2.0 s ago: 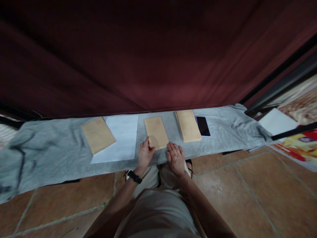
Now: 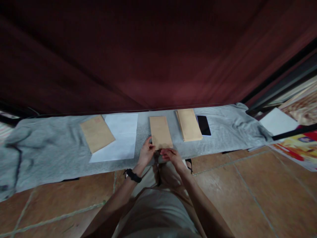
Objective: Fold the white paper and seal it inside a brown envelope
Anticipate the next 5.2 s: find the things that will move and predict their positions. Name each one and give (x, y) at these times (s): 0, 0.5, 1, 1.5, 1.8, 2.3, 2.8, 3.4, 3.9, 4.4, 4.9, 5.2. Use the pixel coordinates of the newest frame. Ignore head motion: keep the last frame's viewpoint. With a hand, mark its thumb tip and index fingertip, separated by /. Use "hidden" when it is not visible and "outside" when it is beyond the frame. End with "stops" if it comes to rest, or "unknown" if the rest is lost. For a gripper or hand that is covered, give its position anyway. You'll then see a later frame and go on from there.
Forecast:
left hand: (156, 147)/(153, 137) (154, 141)/(155, 136) (166, 124)/(166, 117) (166, 126)/(167, 119) (167, 132)/(169, 125) (168, 143)/(171, 135) (169, 154)/(171, 145) (169, 162)/(169, 153) (169, 163)/(169, 154) (168, 164)/(171, 152) stops
right hand: (166, 148)/(162, 151) (171, 150)/(166, 144) (170, 149)/(166, 144) (169, 149)/(166, 144) (169, 150)/(166, 144) (171, 150)/(167, 144) (171, 150)/(169, 144) (169, 149)/(165, 143) (159, 145)/(155, 139) (158, 133)/(155, 127) (159, 126)/(160, 120) (159, 129)/(158, 123)

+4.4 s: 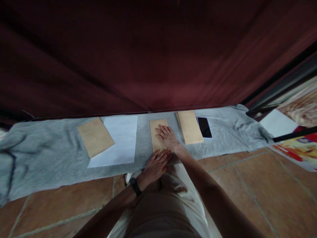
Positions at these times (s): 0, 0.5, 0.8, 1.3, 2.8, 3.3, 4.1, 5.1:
left hand: (169, 168)/(172, 156) (169, 168)/(172, 156) (168, 168)/(171, 156) (169, 168)/(170, 157) (161, 165)/(163, 154) (162, 164)/(162, 153) (160, 152)/(158, 144) (168, 154)/(166, 148)
right hand: (158, 136)/(156, 130) (160, 129)/(161, 122) (159, 132)/(159, 125) (158, 145)/(154, 140) (172, 149)/(172, 146) (170, 149)/(169, 148) (172, 146)/(171, 145) (167, 154)/(163, 146)

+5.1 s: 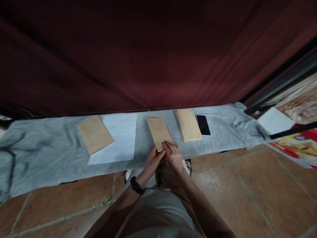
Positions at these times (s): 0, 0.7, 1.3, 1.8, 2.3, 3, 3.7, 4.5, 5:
left hand: (167, 151)/(165, 145) (158, 152)/(156, 152) (156, 153)/(150, 145) (155, 156)/(157, 152) (160, 156)/(163, 151) (159, 154)/(162, 148) (156, 155)/(163, 149) (163, 145)/(164, 137) (161, 133)/(160, 125)

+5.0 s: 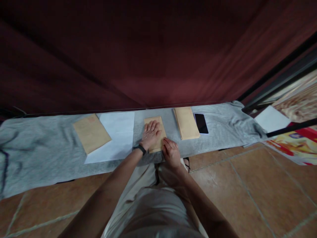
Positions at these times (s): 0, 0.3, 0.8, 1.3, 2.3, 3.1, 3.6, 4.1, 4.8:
brown envelope: (156, 134) (156, 134) (157, 134) (156, 133) hidden (187, 122) stops
left hand: (159, 132)/(158, 124) (154, 129)/(150, 123) (151, 149)/(154, 140) (151, 149)/(156, 140) unknown
right hand: (164, 147)/(162, 140) (164, 147)/(162, 140) (161, 157)/(155, 149) (160, 157)/(155, 149) unknown

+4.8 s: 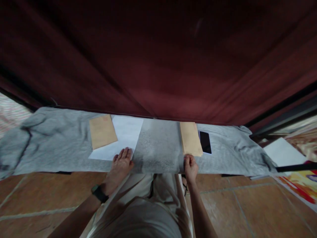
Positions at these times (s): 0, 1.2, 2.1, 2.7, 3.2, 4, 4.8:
white paper sheet: (121, 138) (155, 143) (156, 144) (156, 144) (156, 143) (157, 143) (156, 155)
left hand: (129, 160)/(132, 151) (158, 164)/(163, 158) (155, 138)/(156, 131) (156, 142)/(159, 135) (151, 146)/(153, 137) (141, 166)/(148, 158) (134, 169)/(140, 163)
right hand: (188, 157)/(185, 157) (171, 148)/(169, 147) (160, 151)/(162, 143) (161, 149)/(162, 142) (160, 149)/(163, 140) (166, 165)/(169, 154) (174, 167)/(169, 163)

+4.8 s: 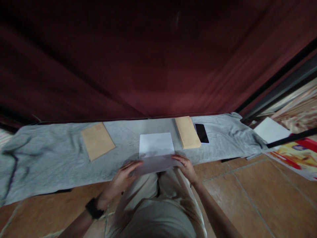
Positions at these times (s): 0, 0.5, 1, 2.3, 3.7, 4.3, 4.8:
white paper sheet: (157, 154) (157, 144) stops
left hand: (137, 172)/(142, 165) (142, 152)/(140, 155) (142, 151)/(140, 144) (157, 148)/(157, 139) (153, 149)/(153, 139) (153, 148)/(152, 139) (162, 146)/(162, 138)
right hand: (176, 162)/(170, 159) (173, 147)/(172, 148) (173, 147)/(171, 141) (157, 150)/(156, 141) (155, 143)/(155, 136) (163, 146)/(166, 138) (165, 148)/(167, 140)

